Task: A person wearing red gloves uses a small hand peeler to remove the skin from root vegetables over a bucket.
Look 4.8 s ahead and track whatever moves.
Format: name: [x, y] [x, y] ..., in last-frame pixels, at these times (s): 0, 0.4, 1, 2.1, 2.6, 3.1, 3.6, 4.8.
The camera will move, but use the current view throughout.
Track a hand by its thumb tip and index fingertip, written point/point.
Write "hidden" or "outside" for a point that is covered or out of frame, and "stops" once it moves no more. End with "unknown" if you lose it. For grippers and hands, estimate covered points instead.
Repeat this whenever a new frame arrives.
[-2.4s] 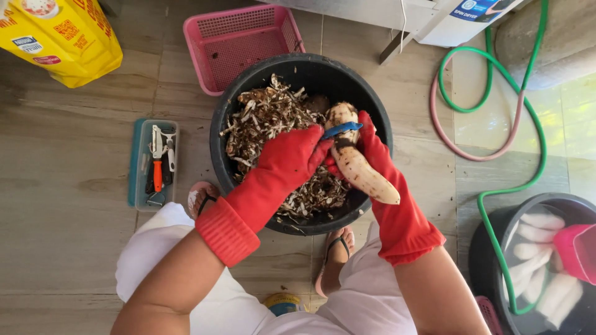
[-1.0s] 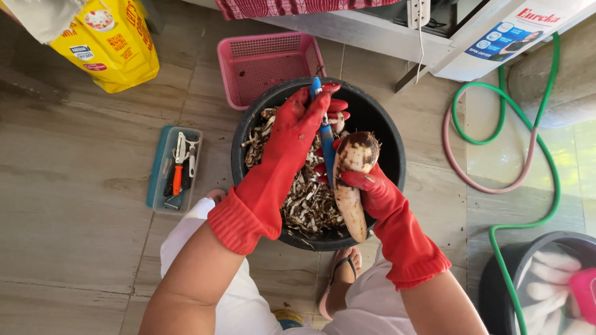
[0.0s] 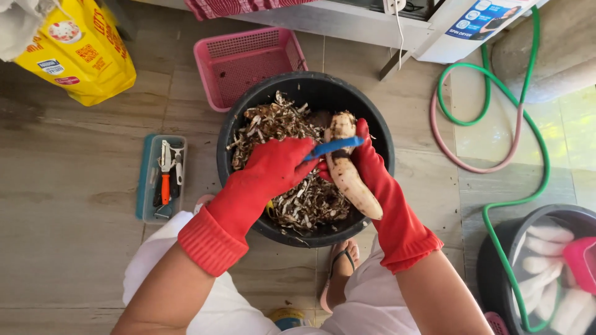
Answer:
long white root vegetable: [346, 169] [357, 171] [361, 175] [347, 181] [344, 180] [335, 155] [336, 152] [338, 149]
blue peeler: [328, 147] [336, 140] [333, 132] [334, 150] [332, 153] [329, 148] [324, 132] [329, 125]
left hand: [315, 161]/[310, 151] [317, 153]/[310, 146] [321, 150]/[315, 144] [323, 160]/[309, 159] [323, 162]/[308, 163] [320, 159]/[305, 160] [320, 147]/[307, 150] [325, 143]/[320, 135]
right hand: [363, 123]/[323, 147] [362, 125]/[326, 159] [364, 128]/[330, 165] [318, 163]/[335, 124] [324, 165]/[335, 127] [323, 168]/[335, 128] [318, 165]/[335, 130] [318, 167]/[339, 133]

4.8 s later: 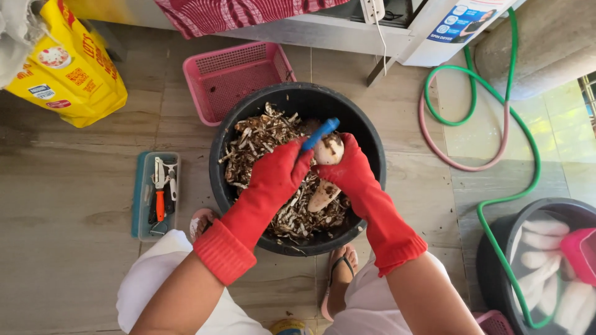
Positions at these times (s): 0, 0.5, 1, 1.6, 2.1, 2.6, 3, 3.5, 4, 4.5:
long white root vegetable: [328, 158] [326, 160] [322, 161] [329, 161] [326, 162] [326, 159] [327, 155] [329, 160] [337, 142] [342, 150]
blue peeler: [317, 136] [303, 134] [293, 137] [322, 145] [326, 155] [322, 156] [321, 167] [316, 152] [288, 178] [297, 204]
left hand: [313, 154]/[309, 146] [305, 152]/[297, 154] [297, 149]/[294, 152] [311, 163]/[303, 162] [313, 168]/[306, 164] [314, 171]/[303, 170] [318, 176]/[305, 177] [310, 164]/[302, 164] [289, 192]/[282, 186] [261, 190]/[249, 187]
right hand: [308, 177]/[328, 142] [316, 180]/[326, 141] [317, 175]/[328, 143] [312, 183]/[322, 147] [318, 181]/[333, 147] [322, 177]/[330, 149] [323, 172]/[335, 147] [328, 172]/[327, 144] [318, 163]/[336, 129] [325, 144]/[355, 124]

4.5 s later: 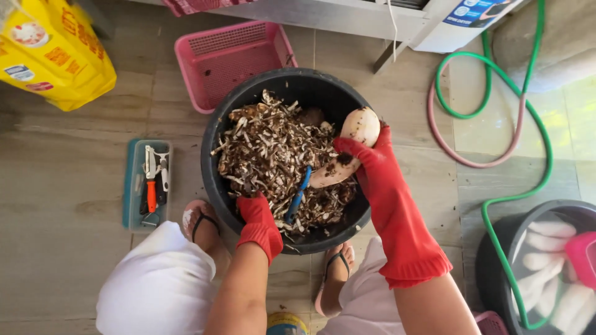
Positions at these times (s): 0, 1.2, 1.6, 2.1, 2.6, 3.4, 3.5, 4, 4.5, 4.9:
long white root vegetable: [349, 152] [340, 145] [321, 164] [321, 154] [325, 166] [332, 154] [331, 154] [328, 172] [360, 158] [352, 170]
yellow-handled metal peeler knife: hidden [313, 183] [305, 159] [298, 186] [311, 164] [303, 182] [305, 181] [324, 152] [281, 159] [322, 165]
left hand: [263, 181]/[251, 178] [310, 176]/[319, 131] [303, 158]/[309, 133] [296, 183]/[305, 132] [307, 170]/[301, 133] [304, 178]/[310, 132] [304, 176]/[310, 133] [309, 167]/[312, 139] [321, 160]/[315, 135] [326, 161]/[319, 152]
right hand: [331, 146]/[365, 122] [318, 188]/[325, 135] [299, 185]/[306, 144] [301, 186]/[302, 148] [315, 176]/[311, 137] [310, 181]/[316, 135] [311, 183]/[314, 138] [313, 198]/[312, 133] [387, 115]/[348, 115] [377, 117]/[329, 113]

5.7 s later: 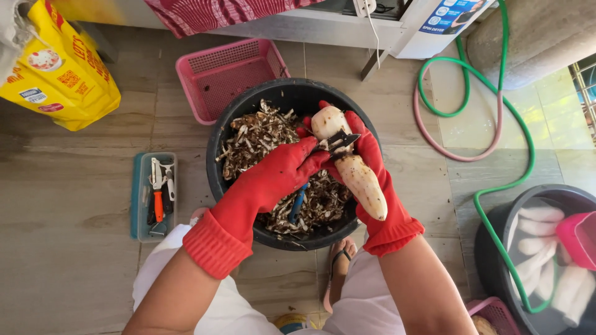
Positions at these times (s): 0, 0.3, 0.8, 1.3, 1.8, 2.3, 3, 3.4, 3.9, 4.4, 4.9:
long white root vegetable: [348, 163] [348, 165] [349, 154] [349, 153] [355, 150] [354, 150] [353, 155] [354, 155] [355, 152] [352, 152] [351, 135]
yellow-handled metal peeler knife: [324, 147] [326, 150] [331, 160] [337, 146] [335, 160] [338, 146] [323, 133] [322, 144] [325, 144] [322, 149] [297, 126]
left hand: [325, 160]/[322, 141] [328, 163]/[328, 158] [318, 173]/[319, 161] [327, 166]/[326, 144] [320, 175]/[320, 160] [327, 166]/[326, 147] [332, 141]/[330, 142] [335, 148]/[331, 152] [347, 149]/[336, 150] [342, 146]/[334, 169] [295, 136]/[296, 127]
right hand: [361, 114]/[327, 101] [361, 118]/[326, 105] [364, 110]/[338, 95] [364, 112]/[343, 96] [369, 106]/[341, 92] [370, 107]/[336, 99] [359, 110]/[330, 98] [364, 111]/[334, 97] [366, 106]/[338, 90] [363, 108]/[330, 94] [372, 107]/[343, 97]

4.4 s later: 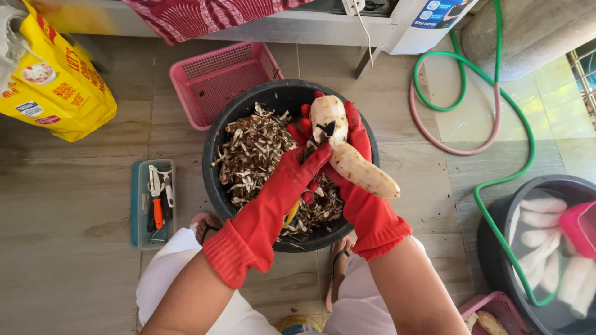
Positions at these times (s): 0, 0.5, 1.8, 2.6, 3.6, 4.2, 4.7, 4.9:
long white root vegetable: [344, 152] [342, 135] [329, 161] [323, 155] [327, 150] stops
yellow-handled metal peeler knife: [311, 151] [286, 128] [311, 169] [304, 132] [313, 165] [316, 167] stops
left hand: [330, 147]/[325, 170] [284, 139]/[286, 129] [315, 175]/[319, 158] [301, 143]/[298, 143] [295, 174]/[310, 156] [300, 177]/[304, 166] [310, 174]/[313, 158] [304, 175]/[308, 160]
right hand: [353, 108]/[318, 95] [362, 106]/[332, 97] [329, 111]/[317, 97] [332, 111]/[307, 127] [336, 100]/[316, 102] [332, 110]/[321, 122] [335, 106]/[319, 121] [330, 107]/[315, 121]

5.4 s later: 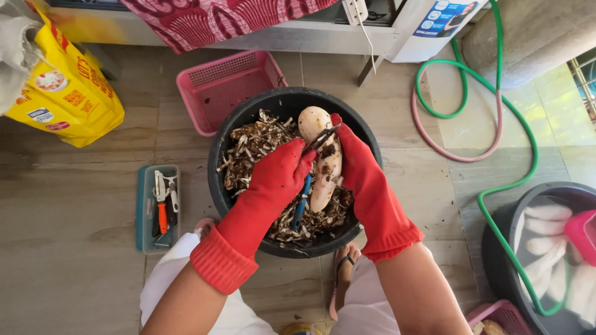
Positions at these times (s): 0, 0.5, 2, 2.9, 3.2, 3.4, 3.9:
long white root vegetable: [327, 156] [327, 165] [338, 157] [332, 148] [334, 148] [332, 149] [348, 148]
yellow-handled metal peeler knife: [313, 145] [314, 154] [325, 170] [317, 149] [315, 169] stops
left hand: [313, 158]/[304, 148] [314, 166]/[313, 157] [312, 179]/[313, 170] [319, 163]/[320, 131] [322, 182]/[327, 142] [322, 175]/[325, 135] [328, 174]/[334, 136]
right hand: [332, 117]/[319, 133] [329, 123]/[325, 138] [345, 112]/[329, 126] [356, 107]/[325, 115] [348, 113]/[323, 120] [344, 118]/[333, 117] [366, 106]/[340, 109]

